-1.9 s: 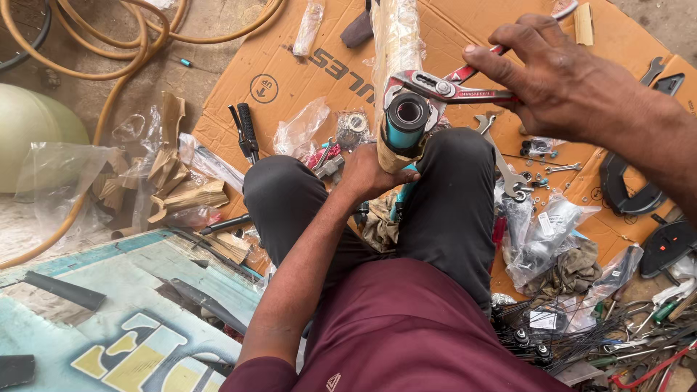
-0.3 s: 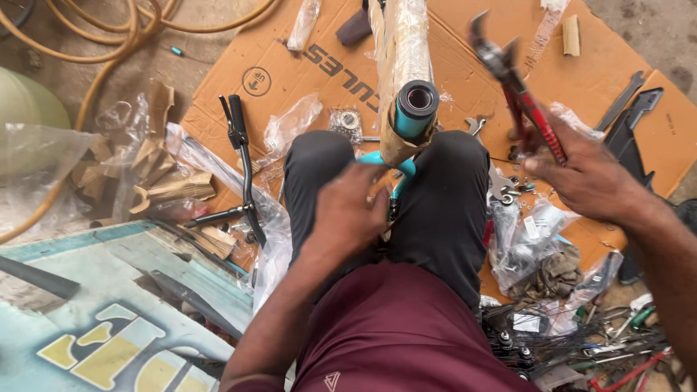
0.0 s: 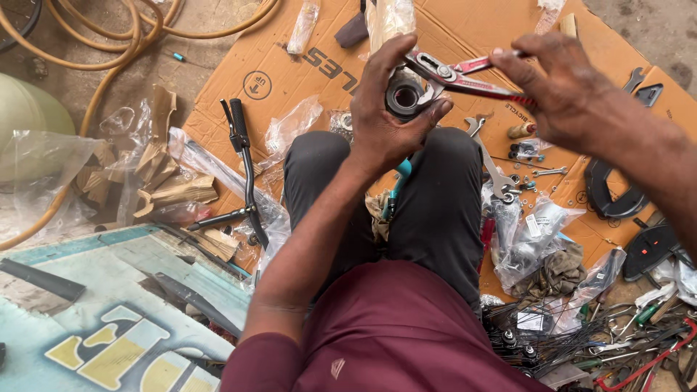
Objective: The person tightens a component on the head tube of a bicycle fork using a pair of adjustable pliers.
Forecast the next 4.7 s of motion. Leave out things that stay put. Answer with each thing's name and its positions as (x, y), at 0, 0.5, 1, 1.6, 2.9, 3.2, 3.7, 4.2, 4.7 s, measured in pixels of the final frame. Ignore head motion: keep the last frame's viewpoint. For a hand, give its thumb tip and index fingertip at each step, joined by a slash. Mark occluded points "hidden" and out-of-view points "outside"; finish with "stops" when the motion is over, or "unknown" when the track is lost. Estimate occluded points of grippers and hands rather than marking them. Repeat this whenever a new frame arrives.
red-handled adjustable pliers: (463, 81) (464, 75) (451, 62) (459, 77) (462, 153) (535, 130) (464, 91) (451, 73) (452, 63)
left hand: (455, 110)/(408, 32) (452, 106)/(404, 44) (447, 103)/(391, 43) (452, 104)/(411, 50) (453, 152)/(442, 69) (452, 125)/(422, 58) (452, 139)/(398, 49) (457, 117)/(395, 46) (442, 100)/(400, 49)
right hand: (519, 97)/(492, 54) (536, 70)/(498, 42) (524, 33)/(474, 13) (524, 93)/(480, 31) (521, 166)/(521, 156) (479, 169)/(468, 161) (525, 111)/(505, 55) (515, 65)/(466, 23) (505, 45)/(470, 12)

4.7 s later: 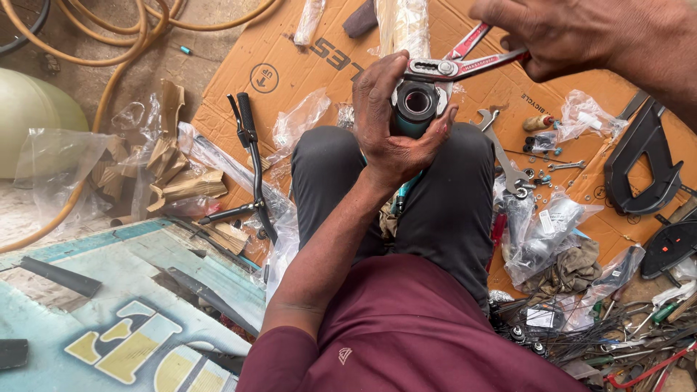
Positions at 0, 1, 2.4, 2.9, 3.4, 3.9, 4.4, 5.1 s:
red-handled adjustable pliers: (460, 66) (510, 142) (489, 95) (512, 36) (497, 38) (497, 35) (500, 40) outside
wrapped teal bicycle frame with fork: (412, 122) (413, 150) (422, 131) (428, 90) (420, 97) (423, 94) (423, 99) (429, 72)
left hand: (449, 110)/(404, 60) (420, 193)/(394, 153) (422, 181)/(420, 154) (421, 147)/(411, 119) (414, 154)/(417, 127) (414, 155)/(419, 129) (427, 152)/(421, 125) (424, 149)/(393, 119)
right hand: (516, 46)/(479, 13) (500, 188)/(488, 166) (560, 124)/(535, 63) (584, 78)/(564, 16) (540, 85)/(545, 6) (537, 85)/(543, 6) (577, 63)/(546, 12) (585, 42)/outside

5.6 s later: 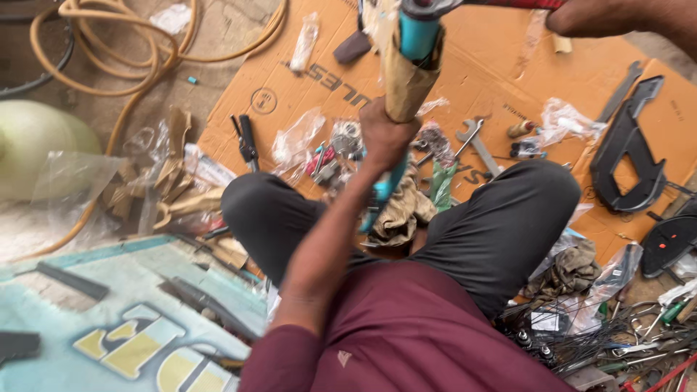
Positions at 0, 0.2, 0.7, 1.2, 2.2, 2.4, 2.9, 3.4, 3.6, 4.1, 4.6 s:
red-handled adjustable pliers: (485, 3) (482, 5) (497, 28) (517, 58) (492, 48) (491, 37) (483, 27) (485, 33) (482, 33) (486, 32) (502, 32)
wrapped teal bicycle frame with fork: (412, 63) (419, 69) (432, 99) (424, 102) (431, 108) (428, 98) (420, 89) (423, 98) (422, 100) (426, 100) (439, 96)
left hand: (418, 124)/(404, 115) (420, 135)/(403, 107) (430, 149)/(408, 117) (427, 148)/(417, 139) (429, 169)/(424, 141) (443, 158)/(416, 129) (425, 148)/(421, 127) (432, 160)/(438, 134) (432, 160)/(435, 141) (431, 159)/(434, 138) (440, 152)/(435, 127)
right hand: (557, 23)/(568, 21) (565, 24)/(575, 17) (562, 7)/(569, 3) (522, 118)/(505, 93) (558, 68)/(535, 18) (562, 49)/(530, 10) (529, 55)/(511, 3) (541, 45)/(513, 10) (557, 30)/outside (564, 32)/(513, 3) (573, 39)/(521, 13)

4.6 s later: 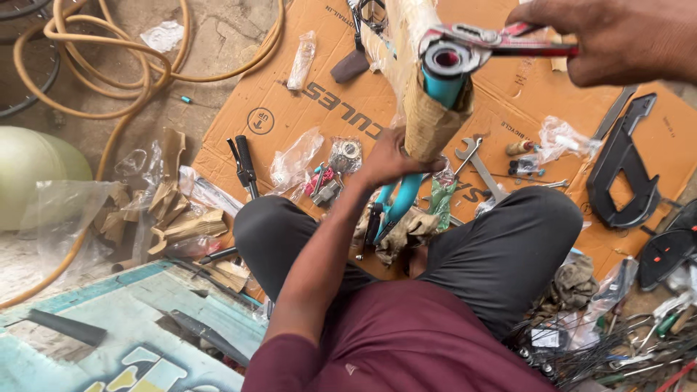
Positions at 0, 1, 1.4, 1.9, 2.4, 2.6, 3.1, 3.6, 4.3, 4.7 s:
red-handled adjustable pliers: (501, 42) (463, 21) (462, 18) (561, 38) (433, 128) (414, 152) (492, 156) (510, 91) (509, 77) (498, 70)
wrapped teal bicycle frame with fork: (438, 107) (411, 94) (409, 95) (393, 153) (382, 97) (391, 121) (429, 148) (438, 136) stops
left hand: (442, 163)/(435, 137) (436, 151)/(418, 132) (422, 170)/(407, 143) (430, 185)/(406, 154) (418, 160)/(409, 163) (420, 174)/(402, 167) (430, 198)/(428, 171) (444, 195)/(439, 166) (443, 195)/(441, 165) (439, 201)/(449, 175)
right hand: (573, 49)/(521, 24) (551, 37)/(542, 19) (545, 34)/(543, 24) (529, 72)/(522, 53) (414, 158)/(411, 163) (408, 169)/(400, 176) (465, 181)/(460, 177) (560, 134)/(548, 73) (576, 96)/(544, 35) (580, 60)/(514, 26)

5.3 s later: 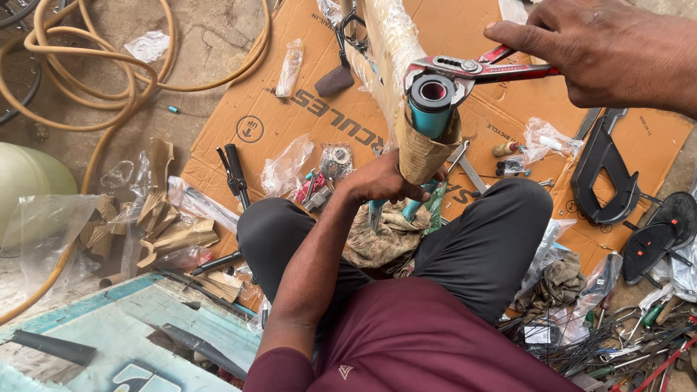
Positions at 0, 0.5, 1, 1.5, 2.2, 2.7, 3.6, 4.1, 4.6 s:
red-handled adjustable pliers: (481, 69) (479, 69) (476, 67) (476, 53) (478, 52) (566, 3) (509, 238) (478, 235) (479, 247)
wrapped teal bicycle frame with fork: (427, 137) (425, 136) (422, 135) (423, 124) (423, 125) (396, 115) (378, 88) (380, 84) (397, 112)
left hand: (428, 201)/(439, 177) (426, 202)/(438, 174) (428, 201)/(438, 174) (437, 180)/(417, 150) (427, 191)/(417, 160) (423, 176)/(394, 156) (416, 163)/(402, 153) (419, 158)/(402, 148) (425, 170)/(409, 158)
right hand: (566, 58)/(492, 29) (568, 58)/(492, 30) (564, 49)/(496, 24) (547, 57)/(498, 34) (557, 54)/(500, 29) (587, 47)/(570, 30) (479, 282)/(471, 253) (502, 276)/(514, 272) (461, 267)/(450, 247)

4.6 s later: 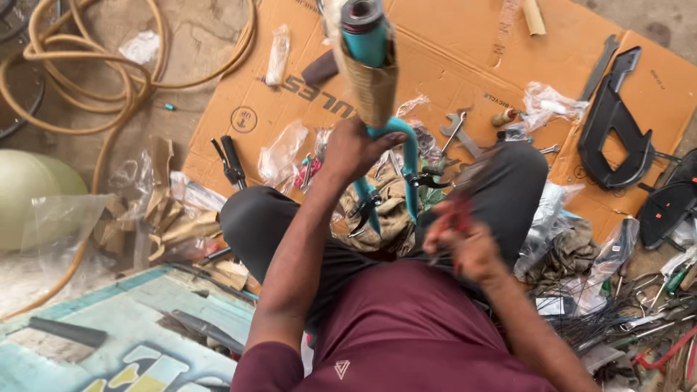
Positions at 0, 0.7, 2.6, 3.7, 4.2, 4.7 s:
red-handled adjustable pliers: (462, 205) (499, 104) outside outside outside outside
wrapped teal bicycle frame with fork: (369, 70) (384, 71) (368, 84) (378, 57) (372, 55) (379, 77)
left hand: (401, 128)/(386, 118) (404, 132)/(381, 119) (389, 140)/(379, 102) (404, 111)/(382, 121) (400, 110)/(378, 122) (400, 139)/(382, 113)
right hand: (444, 226)/(434, 207) (477, 155)/(471, 130) outside outside outside outside

